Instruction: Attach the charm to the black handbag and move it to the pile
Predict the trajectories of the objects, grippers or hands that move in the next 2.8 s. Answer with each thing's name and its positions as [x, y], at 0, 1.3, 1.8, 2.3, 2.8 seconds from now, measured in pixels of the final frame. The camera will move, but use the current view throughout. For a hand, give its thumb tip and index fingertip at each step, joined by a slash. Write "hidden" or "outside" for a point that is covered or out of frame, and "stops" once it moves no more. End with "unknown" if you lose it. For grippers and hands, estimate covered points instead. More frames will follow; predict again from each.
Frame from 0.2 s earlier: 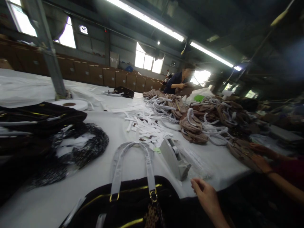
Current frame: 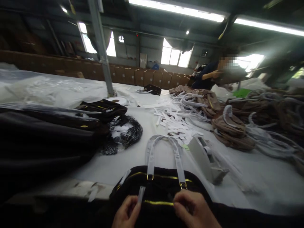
left hand: [141, 200]/[141, 204] [137, 200]/[138, 202] [140, 203]/[141, 207] [138, 201]/[139, 203] [138, 205]/[141, 202]
right hand: [176, 203]/[176, 207] [141, 201]/[143, 207] [142, 201]/[140, 205] [147, 208]/[141, 201] [140, 202]/[137, 201]

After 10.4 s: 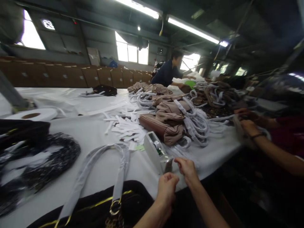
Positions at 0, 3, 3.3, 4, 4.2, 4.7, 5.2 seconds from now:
leopard-print bag charm: [113, 222] hidden hidden outside outside outside outside

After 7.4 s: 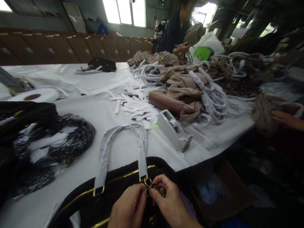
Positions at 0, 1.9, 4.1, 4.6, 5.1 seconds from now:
leopard-print bag charm: [160, 191] [156, 211] [154, 217] [153, 220] [152, 219]
left hand: [144, 195]/[147, 193] [148, 201]/[147, 204] unknown
right hand: [152, 190]/[153, 186] [157, 204]/[154, 197] [152, 209]/[149, 201] [150, 213]/[148, 207] [151, 215]/[150, 212]

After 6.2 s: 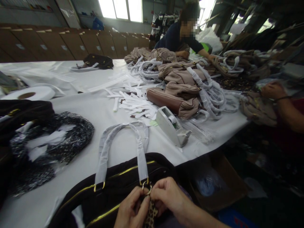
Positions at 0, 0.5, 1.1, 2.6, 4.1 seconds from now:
leopard-print bag charm: [151, 213] [151, 205] [150, 203] [152, 205] [148, 197]
left hand: [151, 196]/[151, 200] [150, 200]/[154, 190] [145, 198]/[149, 194] [147, 194]/[145, 206] [150, 179]/[146, 178]
right hand: [152, 196]/[151, 198] [159, 196]/[153, 200] [158, 192]/[154, 186] [152, 196]/[149, 192] [163, 168]/[161, 173]

